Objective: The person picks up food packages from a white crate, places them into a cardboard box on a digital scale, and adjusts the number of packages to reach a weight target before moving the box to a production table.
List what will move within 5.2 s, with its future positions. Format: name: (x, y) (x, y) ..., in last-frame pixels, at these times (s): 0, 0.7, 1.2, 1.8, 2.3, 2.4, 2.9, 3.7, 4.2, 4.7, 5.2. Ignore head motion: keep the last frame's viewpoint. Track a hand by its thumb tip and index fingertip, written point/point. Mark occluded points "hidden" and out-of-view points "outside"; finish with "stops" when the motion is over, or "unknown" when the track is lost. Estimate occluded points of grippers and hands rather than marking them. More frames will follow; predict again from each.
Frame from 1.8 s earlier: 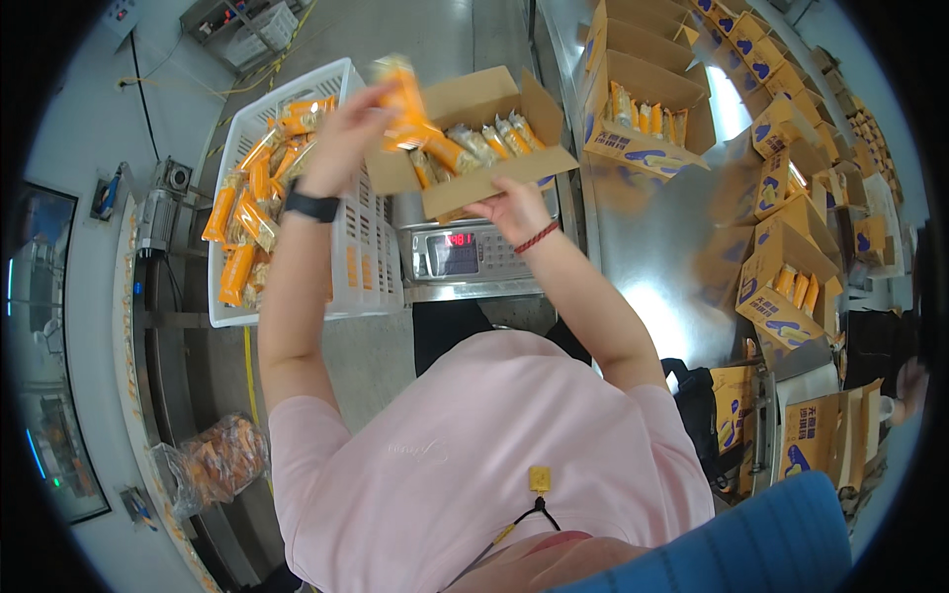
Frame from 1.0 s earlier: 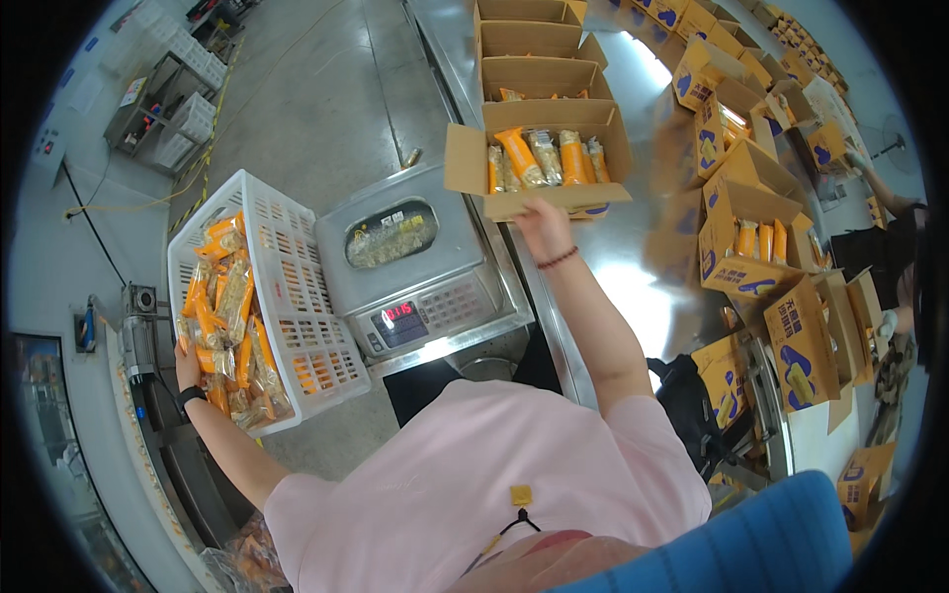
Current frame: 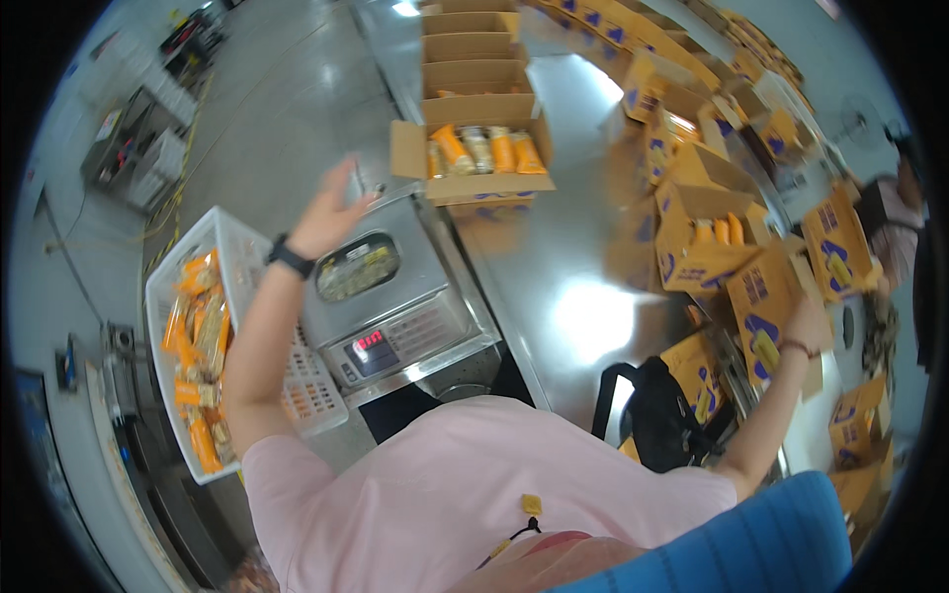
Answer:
open yellow cardboard box: (773, 311) (328, 266) (349, 264) (344, 269) (497, 257) (523, 244) (492, 156) (469, 114) stops
open yellow cardboard box: hidden hidden hidden hidden (826, 411) (826, 411) (826, 411) (826, 411) (826, 411) (334, 274) (494, 143)
orange snack packet: hidden hidden hidden (325, 293) (482, 283) (469, 274) (313, 265) (302, 227) (182, 288) (204, 287) (213, 292)
left hand: (372, 197)/(357, 157) (204, 336)/(184, 319) (195, 331)/(181, 327) (258, 283)/(245, 252) (432, 284)/(459, 260) (426, 286)/(451, 250) (311, 284)/(301, 243) (283, 265)/(273, 234) (200, 300)/(185, 297) (219, 298)/(201, 286) (227, 302)/(207, 284)
right hand: (806, 309)/(808, 300) (393, 281)/(375, 278) (473, 328)/(467, 296) (367, 285)/(368, 282) (515, 320)/(507, 299) (538, 295)/(530, 281) (495, 172)/(491, 165) (423, 308)/(422, 292) (427, 270)/(418, 268) (422, 260)/(412, 248) (482, 161)/(480, 154)

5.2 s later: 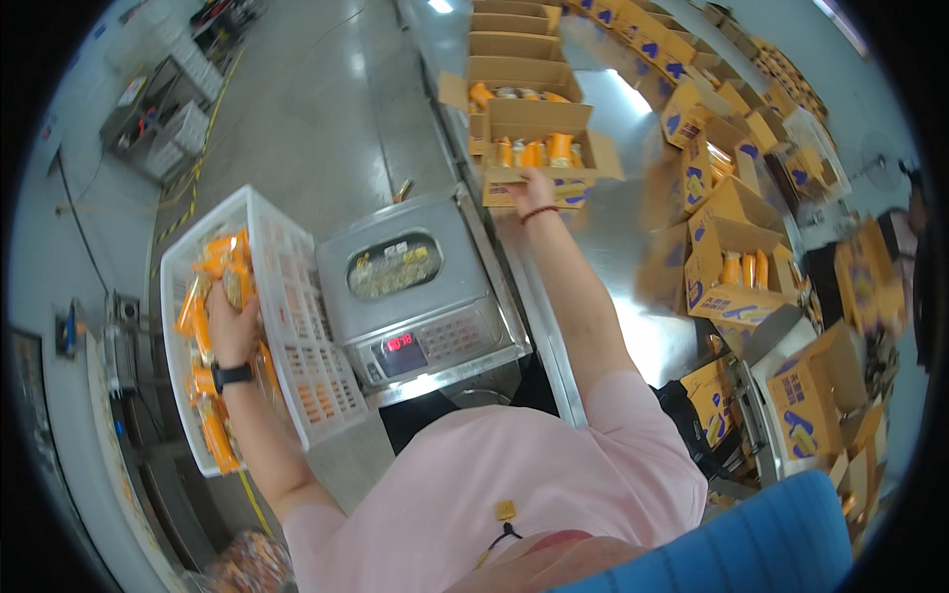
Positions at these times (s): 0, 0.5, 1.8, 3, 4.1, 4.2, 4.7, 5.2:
open yellow cardboard box: (537, 151) (516, 68) stops
open yellow cardboard box: (821, 399) (820, 380) (543, 130) stops
open yellow cardboard box: hidden (837, 495) (837, 495) (837, 495) (448, 272) (393, 255) (380, 256) (380, 256)
orange snack packet: (236, 283) (232, 272) (231, 274) (248, 268) (256, 265) (230, 256) (221, 283) hidden
left hand: (252, 295)/(231, 275) (244, 290)/(225, 267) (244, 293)/(224, 278) (262, 295)/(238, 265) (266, 294)/(237, 266) (239, 288)/(210, 267) (224, 279)/(189, 272) (254, 274)/(229, 249)
right hand: (520, 168)/(518, 160) (810, 317)/(815, 309) (500, 293)/(520, 268) (523, 247)/(536, 213) (522, 315)/(495, 294) (447, 301)/(422, 284) (477, 308)/(474, 266) (447, 266)/(444, 263)

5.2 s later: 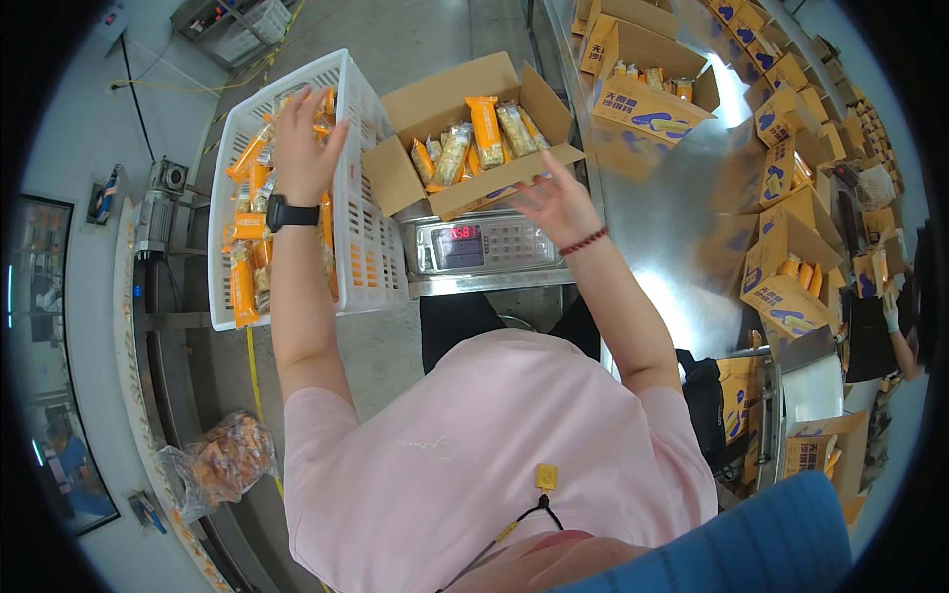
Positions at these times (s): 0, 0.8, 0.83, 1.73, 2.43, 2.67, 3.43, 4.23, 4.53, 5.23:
open yellow cardboard box: (474, 142) (650, 139) (654, 142) (668, 33) stops
open yellow cardboard box: (823, 457) (823, 457) (823, 457) (821, 424) (494, 138) (477, 134) (594, 164) (664, 98) stops
open yellow cardboard box: (790, 280) (790, 280) (790, 280) (790, 280) (790, 280) (790, 280) (790, 280) (790, 280) (795, 286) (492, 138)
orange snack packet: (485, 130) (603, 98) (606, 100) hidden (351, 149) (338, 142) (351, 146) (364, 157) (385, 146) (230, 115)
left hand: (345, 118)/(327, 87) (614, 116)/(597, 74) (618, 118)/(603, 75) (537, 124)/(544, 80) (356, 153)/(342, 112) (349, 149)/(330, 107) (359, 156)/(341, 111) (370, 167)/(359, 127) (392, 156)/(385, 110) (243, 111)/(224, 100)
right hand: (544, 163)/(535, 164) (643, 174)/(640, 162) (647, 170)/(643, 159) (855, 384)/(854, 381) (492, 209)/(468, 180) (590, 231)/(626, 197) (637, 248)/(636, 226) (681, 160)/(703, 142) (799, 311)/(800, 297) (514, 186)/(504, 174)

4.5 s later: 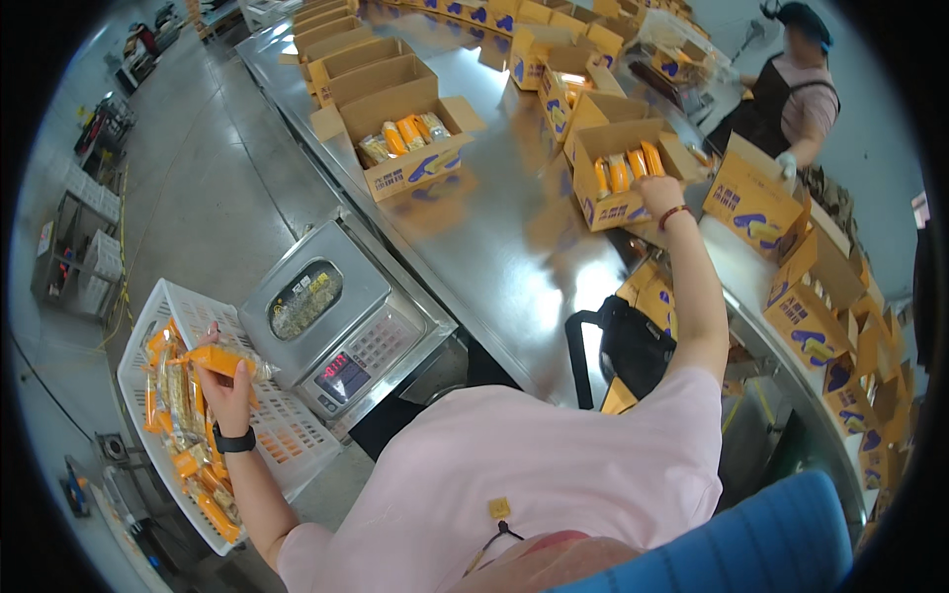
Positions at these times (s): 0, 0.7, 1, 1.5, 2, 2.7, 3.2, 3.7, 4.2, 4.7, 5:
open yellow cardboard box: (626, 175) (291, 296) (296, 298) (296, 298) (317, 280) (408, 143) (407, 135) stops
open yellow cardboard box: hidden hidden hidden (757, 278) (757, 278) (757, 278) (732, 213) (314, 279) (263, 318) (274, 314) (287, 319)
orange snack packet: (227, 362) (127, 397) (164, 364) hidden hidden hidden hidden hidden hidden hidden hidden
left hand: (239, 363)/(211, 334) (132, 393)/(116, 391) (159, 359)/(141, 353) (172, 314)/(148, 281) (307, 302)/(315, 258) (251, 367)/(239, 335) (267, 390)/(261, 353) (259, 370)/(226, 332) (248, 376)/(220, 337) (259, 357)/(242, 323) (321, 312)/(333, 287)
right hand: (645, 190)/(637, 179) (330, 319)/(317, 316) (342, 303)/(315, 300) (387, 242)/(403, 230) (371, 284)/(357, 270) (390, 169)/(387, 170) (737, 222)/(733, 220) (387, 293)/(369, 286) (464, 317)/(464, 284) (325, 307)/(318, 308) (348, 332)/(337, 317)

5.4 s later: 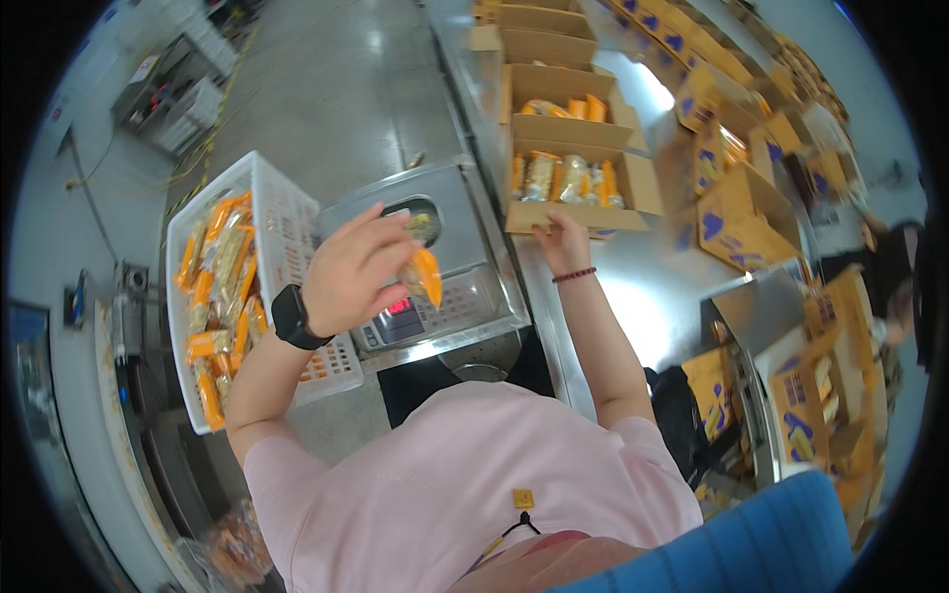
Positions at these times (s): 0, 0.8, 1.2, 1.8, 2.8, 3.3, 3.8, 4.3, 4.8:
open yellow cardboard box: (571, 179) (566, 116) stops
open yellow cardboard box: (813, 400) (786, 339) (778, 310) (579, 270) (365, 236) (400, 235) (550, 197) (560, 142) (556, 111)
open yellow cardboard box: hidden hidden hidden hidden hidden (820, 408) (820, 408) (820, 408) (809, 365)
orange snack packet: (417, 271) (290, 235) (286, 248) (264, 279) (265, 267) (293, 252) (527, 177) (384, 150) (146, 353)
orange snack packet: hidden hidden hidden hidden hidden hidden hidden (423, 140) (132, 329)
left hand: (404, 284)/(413, 245) (254, 228)/(276, 199) (248, 238)/(275, 203) (232, 250)/(267, 233) (237, 240)/(265, 229) (298, 228)/(312, 220) (528, 199)/(512, 171) (420, 149)/(399, 125) (155, 350)/(139, 348)
right hand: (557, 212)/(557, 203) (779, 314)/(801, 300) (793, 321)/(808, 304) (716, 220)/(707, 198) (495, 275)/(512, 249) (455, 261)/(449, 245) (528, 260)/(522, 256) (533, 151)/(530, 147) (602, 255)/(608, 228)

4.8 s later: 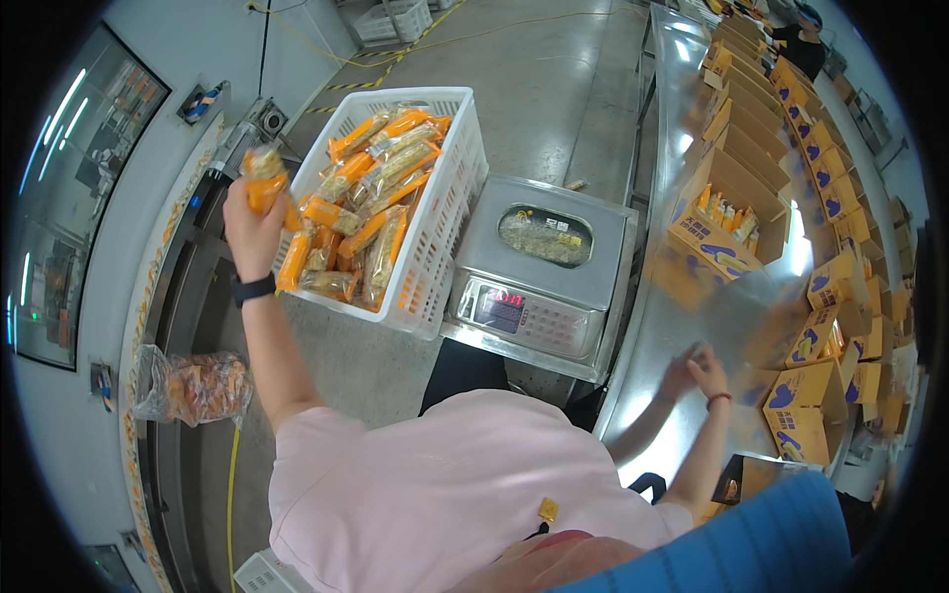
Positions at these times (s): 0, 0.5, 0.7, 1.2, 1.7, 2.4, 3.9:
open yellow cardboard box: (780, 557) (791, 519) (786, 510) (555, 230) (546, 225) (549, 228) (727, 215)
orange snack packet: (267, 191) (351, 137) (375, 125) hidden hidden hidden hidden
orange snack packet: (267, 163) (357, 162) (365, 143) (445, 179) (416, 166) (415, 164) (484, 201)
left hand: (277, 194)/(262, 183) (358, 148)/(347, 126) (387, 131)/(376, 113) (445, 187)/(448, 164) (429, 171)/(419, 144) (431, 172)/(420, 143) (470, 203)/(489, 179)
right hand: (687, 363)/(704, 344) (792, 544)/(803, 536) (816, 525)/(826, 512) (568, 278)/(557, 265) (609, 392)/(642, 378) (606, 271)/(602, 266) (723, 258)/(757, 261)

